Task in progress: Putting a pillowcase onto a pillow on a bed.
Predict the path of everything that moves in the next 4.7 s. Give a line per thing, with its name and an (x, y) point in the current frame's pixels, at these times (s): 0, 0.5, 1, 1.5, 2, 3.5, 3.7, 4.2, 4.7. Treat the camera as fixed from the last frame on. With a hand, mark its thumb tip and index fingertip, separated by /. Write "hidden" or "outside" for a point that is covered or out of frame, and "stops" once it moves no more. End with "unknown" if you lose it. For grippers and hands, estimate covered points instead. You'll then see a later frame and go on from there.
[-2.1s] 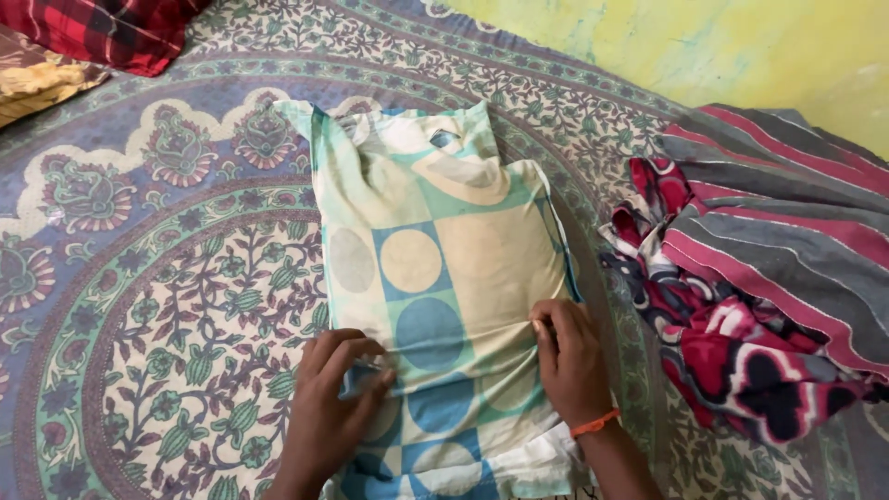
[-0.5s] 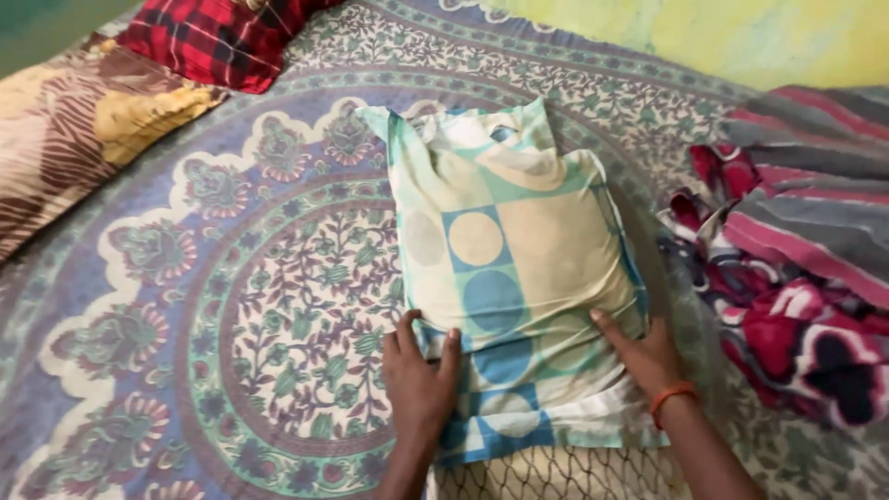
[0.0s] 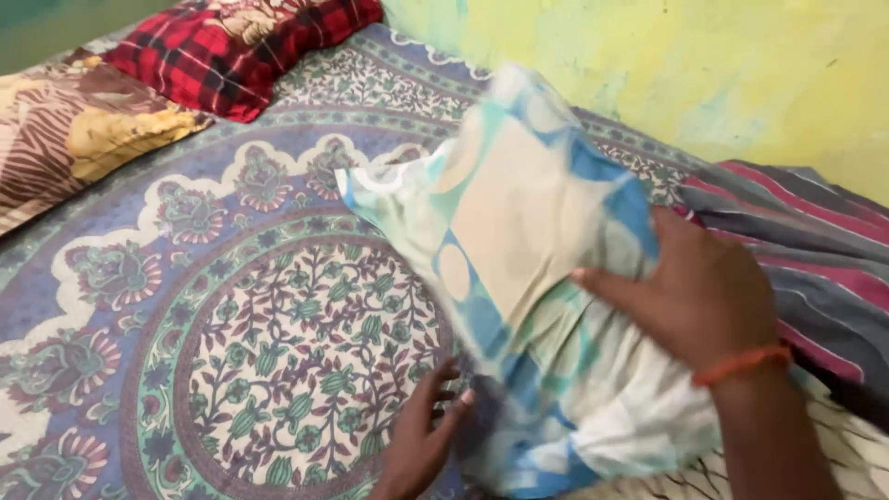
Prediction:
blue and teal circle-patterned pillowcase: (535, 285) (404, 325) (396, 318) (392, 332) (387, 325) (409, 311) (420, 327) (410, 328) (429, 322)
beige net-patterned pillow: (681, 483) (579, 410) (586, 418) (592, 422) (585, 436) (513, 452) (528, 453) (546, 463) (530, 470)
left hand: (456, 390)/(447, 359) (307, 368)/(308, 359) (315, 351)/(270, 345) (295, 383)/(277, 380) (318, 414)/(314, 414) (437, 444)/(436, 418) (445, 458)/(443, 446) (461, 458)/(457, 457) (404, 467)/(403, 459)

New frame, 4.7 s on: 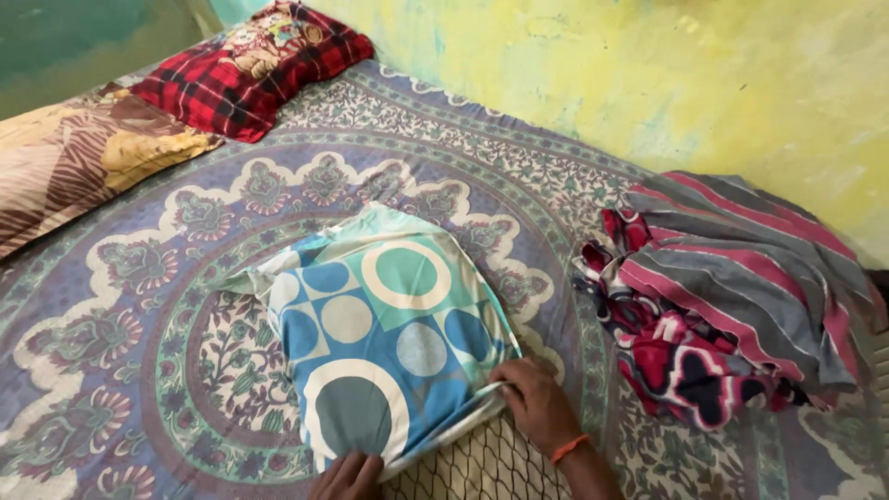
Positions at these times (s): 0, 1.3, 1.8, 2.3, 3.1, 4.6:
blue and teal circle-patterned pillowcase: (386, 333) (383, 348) (391, 342) (401, 353) (386, 364) (458, 302)
beige net-patterned pillow: (479, 468) hidden hidden hidden hidden (628, 481)
right hand: (505, 392)/(499, 384) (509, 367)/(506, 360) (517, 348)/(523, 331) (536, 380)/(538, 376) (491, 361)/(494, 358) (440, 419)/(443, 401)

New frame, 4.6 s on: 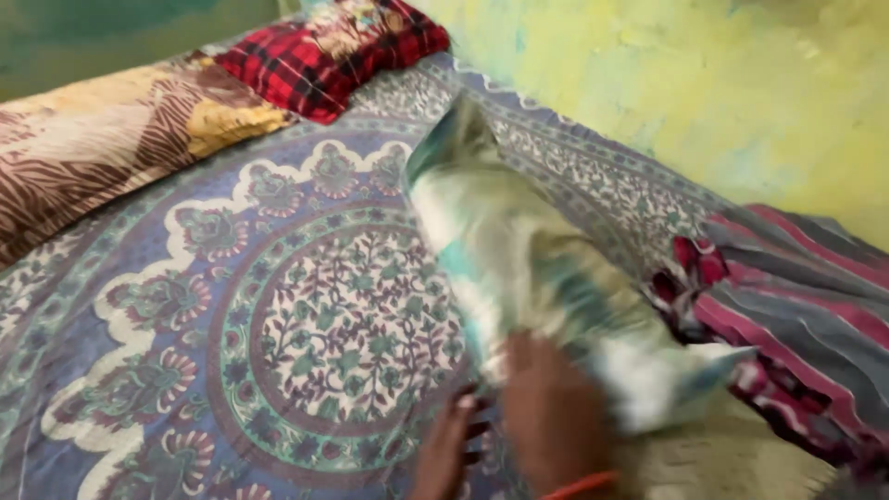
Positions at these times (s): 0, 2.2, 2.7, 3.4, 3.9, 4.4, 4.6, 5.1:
blue and teal circle-patterned pillowcase: (542, 271) (521, 315) (521, 315) (530, 332) (541, 321) (501, 255) (484, 291) (479, 303)
beige net-patterned pillow: (702, 458) (701, 416) (697, 422) (704, 453) (699, 458) (692, 429) (622, 452) (592, 456)
right hand: (513, 376)/(517, 362) (652, 333)/(638, 311) (642, 337)/(632, 325) (661, 342)/(655, 335) (627, 304)/(628, 309) (496, 376)/(503, 339) (463, 455)/(473, 426) (593, 339)/(589, 327)

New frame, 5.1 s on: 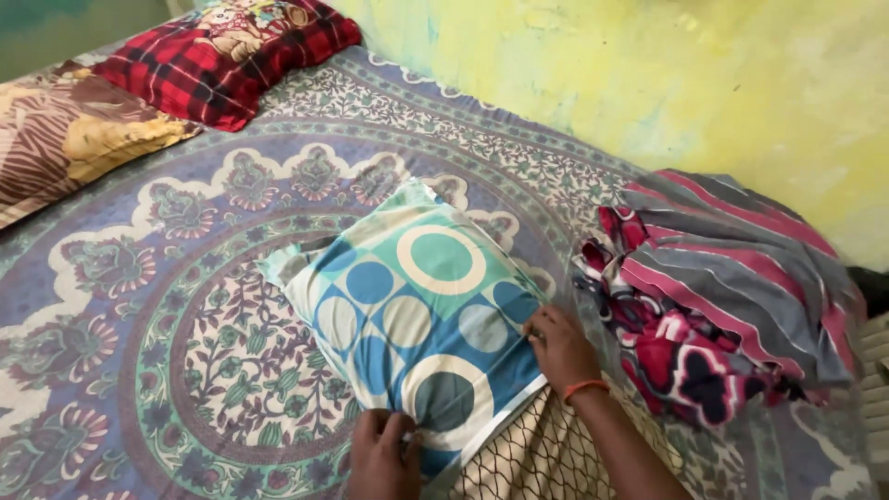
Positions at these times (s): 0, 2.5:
beige net-patterned pillow: (549, 451) (571, 409)
left hand: (418, 435)/(410, 418) (401, 424)/(401, 427)
right hand: (533, 334)/(528, 324) (528, 297)/(529, 291)

